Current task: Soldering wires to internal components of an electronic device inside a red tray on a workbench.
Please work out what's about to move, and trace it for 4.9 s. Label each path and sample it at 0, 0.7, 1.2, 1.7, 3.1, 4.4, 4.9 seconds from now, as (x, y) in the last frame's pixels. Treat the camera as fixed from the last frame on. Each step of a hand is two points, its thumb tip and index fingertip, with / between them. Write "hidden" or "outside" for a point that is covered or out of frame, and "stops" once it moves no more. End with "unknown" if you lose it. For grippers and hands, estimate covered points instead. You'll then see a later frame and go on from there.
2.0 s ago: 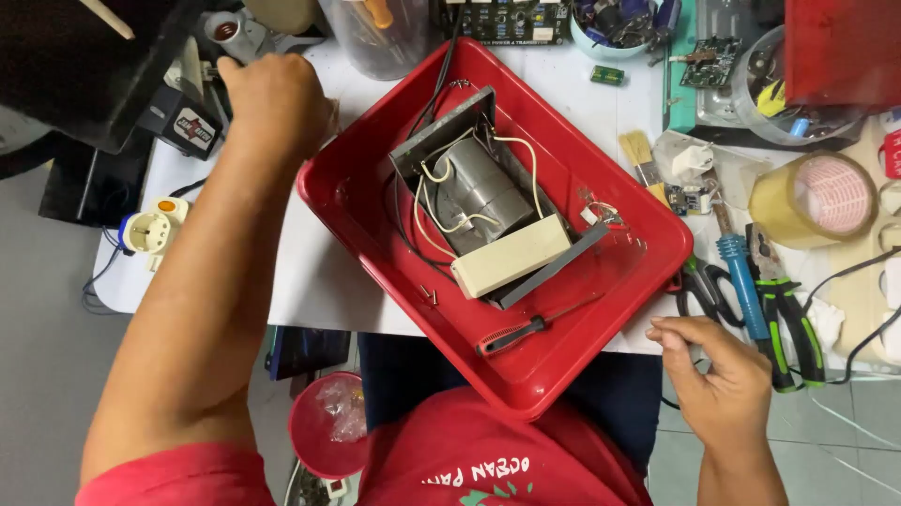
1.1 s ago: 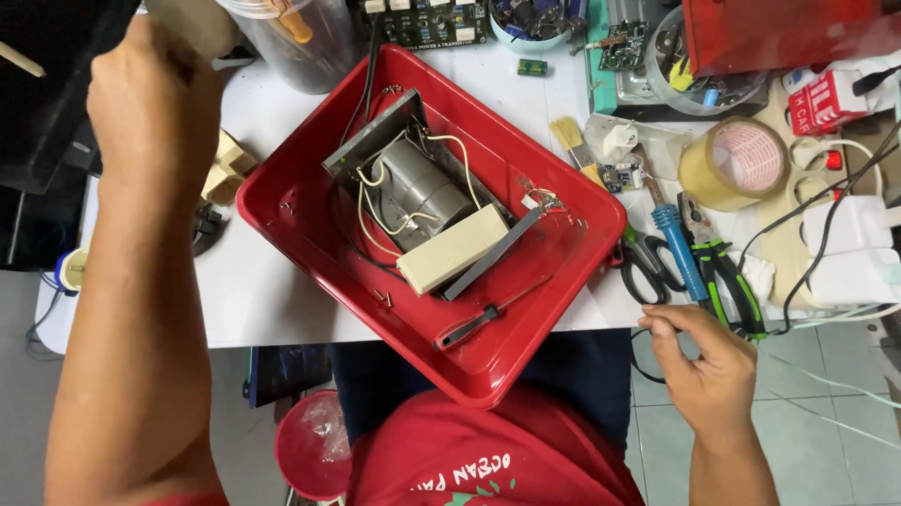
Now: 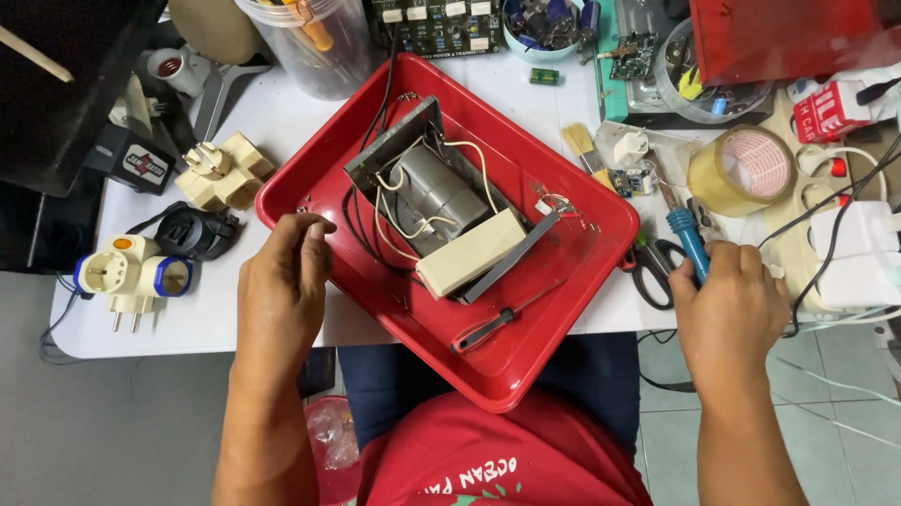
blue soldering iron: (686, 232) (765, 207) (780, 177) (798, 142) (828, 18) (554, 72) (540, 80)
left hand: (319, 230)/(330, 237) (313, 234)/(307, 259) (341, 219)/(332, 238) (329, 235)/(327, 257) (364, 213)/(359, 229) (435, 132)/(424, 145) (438, 135)/(424, 151)
right hand: (692, 264)/(713, 253) (762, 256)/(793, 242) unknown

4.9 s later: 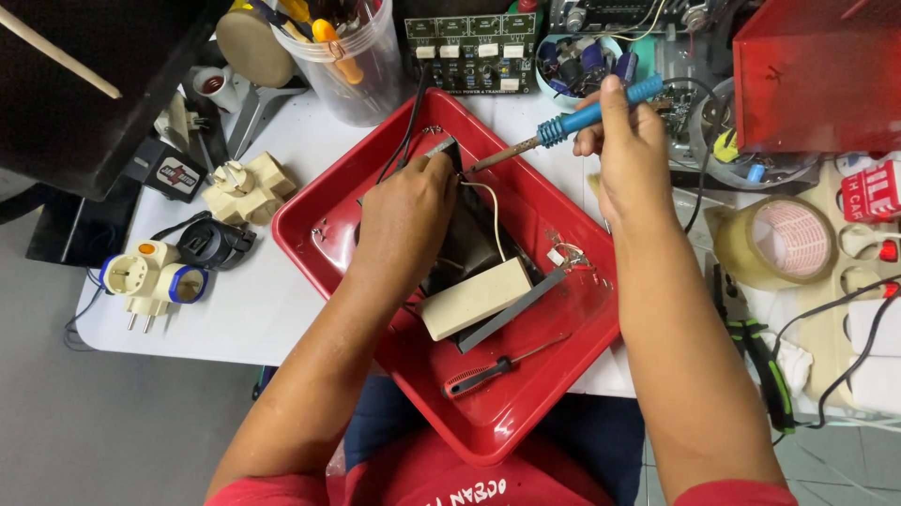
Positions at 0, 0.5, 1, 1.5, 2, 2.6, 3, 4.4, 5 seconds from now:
blue soldering iron: (559, 129) (557, 131) (555, 132) (589, 178) (633, 188) (591, 207) (575, 250) (525, 259) (528, 259)
red plastic tray: (455, 273) (455, 273) (455, 273) (455, 273) (458, 266) (451, 268) (443, 264) (435, 265) (435, 265)
left hand: (450, 174)/(435, 187) (444, 178)/(438, 190) (412, 177)/(399, 192) (347, 229)/(356, 237) (333, 218)/(339, 223) (311, 186)/(321, 188) (344, 151)/(343, 150) (466, 179)/(456, 168) (466, 178)/(456, 168)
right hand: (614, 80)/(584, 109) (612, 79)/(579, 111) (604, 83)/(578, 110) (629, 174)/(607, 171) (677, 226)/(663, 210) (581, 282)/(581, 233) (577, 313)/(565, 273) (549, 314)/(529, 281) (552, 312)/(532, 280)

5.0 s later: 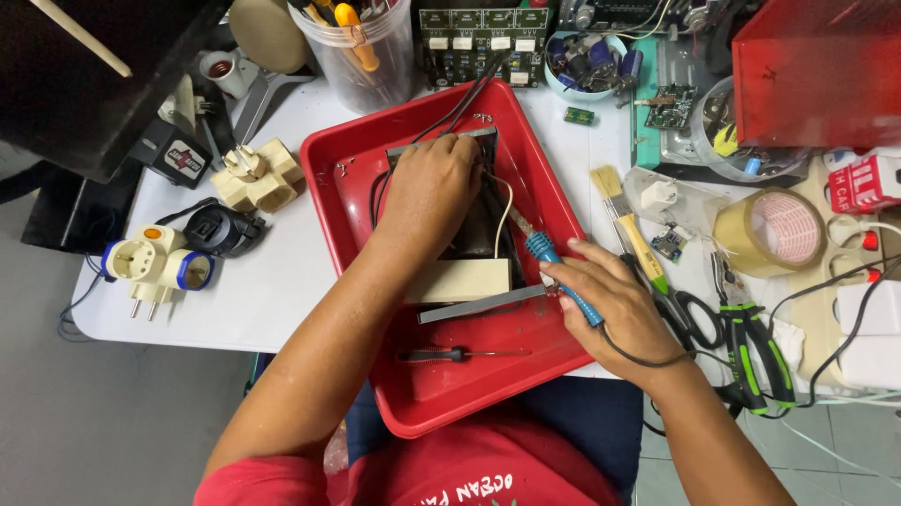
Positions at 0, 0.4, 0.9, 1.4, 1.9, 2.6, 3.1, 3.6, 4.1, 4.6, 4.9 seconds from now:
left hand: (476, 171)/(466, 161) (477, 171)/(467, 160) (477, 173)/(469, 161) (478, 170)/(467, 161) (475, 165)/(465, 155) (472, 164)/(462, 156) (475, 165)/(464, 157) (473, 164)/(462, 155) (474, 166)/(463, 157) (474, 160)/(466, 154) (470, 153)/(468, 149)

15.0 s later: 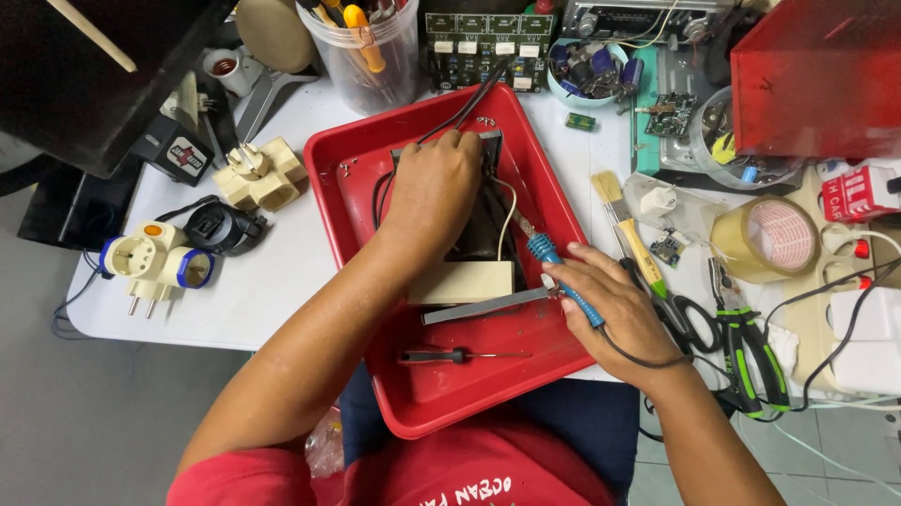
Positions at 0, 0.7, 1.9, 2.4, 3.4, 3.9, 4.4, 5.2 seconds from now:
blue soldering iron: (542, 249) (543, 249) (563, 251) (649, 166) (632, 121) (607, 145) (598, 146) (593, 149)
right hand: (567, 302)/(547, 271) (567, 302)/(547, 269) (580, 299)/(571, 264) (705, 175)/(678, 166) (707, 83)/(658, 110) (670, 121)/(627, 132) (661, 123)/(619, 132) (651, 121)/(618, 138)

